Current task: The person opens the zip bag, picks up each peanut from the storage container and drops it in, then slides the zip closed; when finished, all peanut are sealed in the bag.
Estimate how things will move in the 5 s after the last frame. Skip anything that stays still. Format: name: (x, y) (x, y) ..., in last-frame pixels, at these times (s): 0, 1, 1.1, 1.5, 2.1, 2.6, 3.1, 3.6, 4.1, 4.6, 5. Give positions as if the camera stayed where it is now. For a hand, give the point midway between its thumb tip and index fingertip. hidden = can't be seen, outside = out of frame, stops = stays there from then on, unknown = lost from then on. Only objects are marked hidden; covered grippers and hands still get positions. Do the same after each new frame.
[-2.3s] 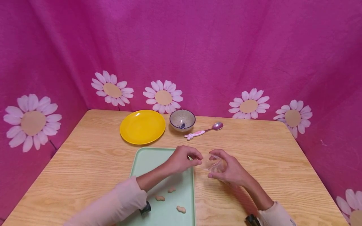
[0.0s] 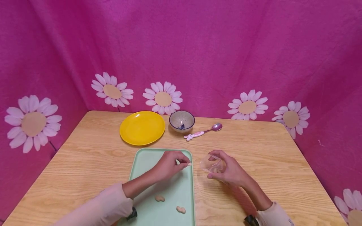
peanut in shell: (160, 199) (160, 199) (160, 199) (160, 199) (161, 199) (163, 195) (178, 180) (197, 164) hidden hidden hidden
left hand: (192, 162) (199, 164) (196, 165) (179, 174) (164, 195) (165, 192) (180, 178) (199, 162) (205, 162) (195, 169) (186, 192)

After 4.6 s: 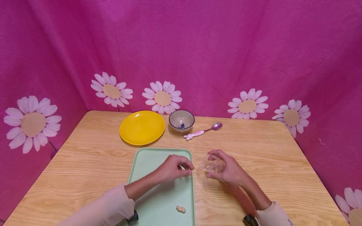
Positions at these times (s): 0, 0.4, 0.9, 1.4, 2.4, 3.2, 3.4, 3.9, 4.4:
clear plastic zip bag: (214, 168) (215, 169) (214, 168) (214, 168) (216, 169) (219, 174) (216, 174) (217, 173) (217, 171)
peanut in shell: (180, 209) (180, 209) (181, 209) (183, 207) (210, 164) hidden hidden hidden hidden
left hand: (195, 169) (185, 191) (181, 204) (185, 203) (209, 161) (211, 166) (209, 163) (209, 158) (211, 152)
right hand: (208, 161) (209, 161) (208, 161) (208, 161) (209, 161) (216, 156) (220, 154) (225, 159) (230, 156)

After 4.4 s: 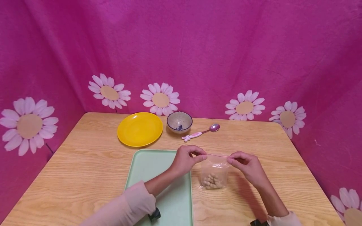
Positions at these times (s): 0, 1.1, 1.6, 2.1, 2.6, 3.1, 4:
clear plastic zip bag: (214, 172) (215, 173) (214, 174) (214, 175) (215, 173) (217, 173) (218, 179)
left hand: (208, 153) (213, 156) (216, 156) (217, 158) (210, 156) (207, 156) (207, 159)
right hand: (228, 157) (223, 157) (220, 157) (219, 158) (224, 158) (230, 157) (233, 160)

